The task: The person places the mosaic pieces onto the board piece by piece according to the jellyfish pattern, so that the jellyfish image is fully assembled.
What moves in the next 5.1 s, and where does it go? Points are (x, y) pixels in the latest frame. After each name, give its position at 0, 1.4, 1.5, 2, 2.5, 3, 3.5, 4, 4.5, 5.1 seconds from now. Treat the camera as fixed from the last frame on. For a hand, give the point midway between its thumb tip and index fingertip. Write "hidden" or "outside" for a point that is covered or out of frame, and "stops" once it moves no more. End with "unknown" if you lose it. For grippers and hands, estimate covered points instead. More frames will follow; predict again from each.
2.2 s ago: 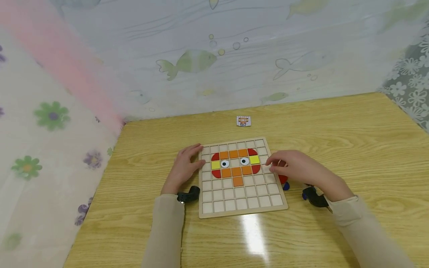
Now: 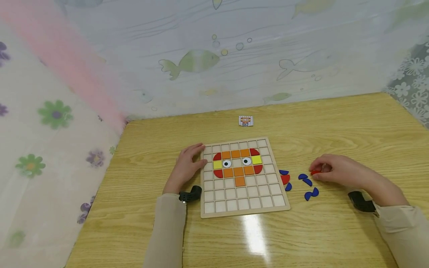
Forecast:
red quarter-circle tile: (315, 171) (274, 163) (270, 165) (256, 176) (250, 179) stops
right hand: (310, 175) (268, 166) (265, 167) (251, 174) (246, 176) (246, 180) (248, 174) (264, 168) (281, 175) (281, 177)

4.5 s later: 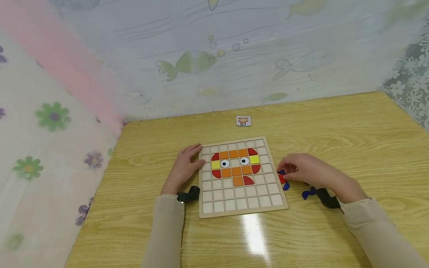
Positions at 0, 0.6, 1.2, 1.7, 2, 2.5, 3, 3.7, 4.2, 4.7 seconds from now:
red quarter-circle tile: (282, 178) (282, 176) (283, 173) (283, 172) (280, 167) (260, 169) (245, 175) (229, 181) stops
right hand: (278, 174) (278, 177) (279, 174) (279, 174) (274, 170) (257, 172) (241, 175) (227, 179) (226, 181) (237, 176)

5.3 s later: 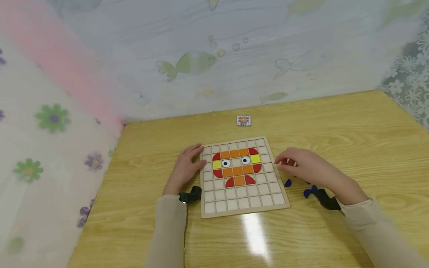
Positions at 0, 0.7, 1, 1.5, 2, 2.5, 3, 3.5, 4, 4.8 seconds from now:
blue semicircle tile: (314, 189) (314, 189) (308, 185) (300, 180) (296, 179) (298, 177) (279, 177) (248, 185) (230, 192) (230, 192)
blue semicircle tile: (306, 179) (306, 179) (305, 179) (305, 181) hidden hidden hidden (296, 174) stops
blue semicircle tile: (307, 193) (306, 192) (301, 185) (293, 183) (289, 180) stops
right hand: (275, 166) (301, 183) (296, 181) (294, 182) (292, 181) (295, 177) (275, 177) (244, 184) (226, 189) (226, 191)

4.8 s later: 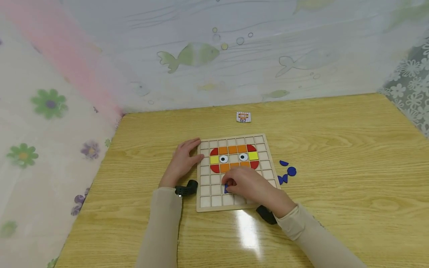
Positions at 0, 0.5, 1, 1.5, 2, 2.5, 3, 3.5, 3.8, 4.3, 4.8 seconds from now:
blue semicircle tile: (284, 163) (284, 163) (283, 163) (282, 163) (280, 161) (278, 157) (257, 168) (237, 184) (230, 196) (229, 200) (229, 200)
right hand: (223, 187) (230, 177) (260, 160) (277, 159) (276, 162) (275, 157) (253, 166) (232, 182) (226, 192) (223, 197) (225, 193)

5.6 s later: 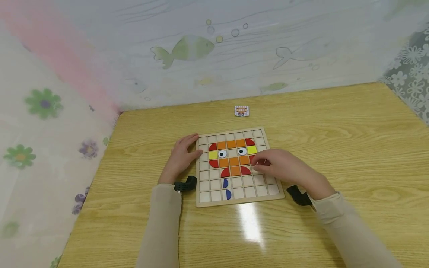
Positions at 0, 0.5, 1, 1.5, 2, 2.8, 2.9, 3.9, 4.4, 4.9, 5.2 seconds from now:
blue semicircle tile: hidden hidden (291, 166) (291, 162) (292, 153) (284, 154) (280, 156) (242, 178) (238, 182) stops
right hand: (251, 168) (265, 162) (284, 163) (287, 163) (290, 154) (281, 153) (276, 154) (238, 176) (234, 180) stops

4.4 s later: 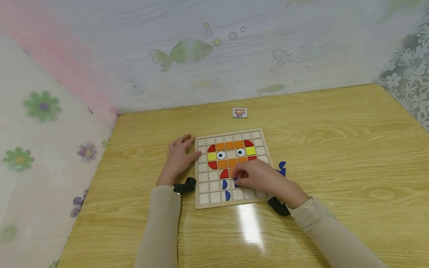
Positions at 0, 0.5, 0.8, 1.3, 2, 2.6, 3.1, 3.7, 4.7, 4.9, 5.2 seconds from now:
blue semicircle tile: (282, 165) (282, 165) (282, 165) (282, 165) (282, 165) (281, 165) (282, 163) (282, 159) (276, 157) (272, 158) (266, 161)
right hand: (232, 181) (232, 181) (232, 182) (232, 183) (258, 164) (278, 162) (278, 164) (278, 162) (272, 158) (267, 159) (261, 162)

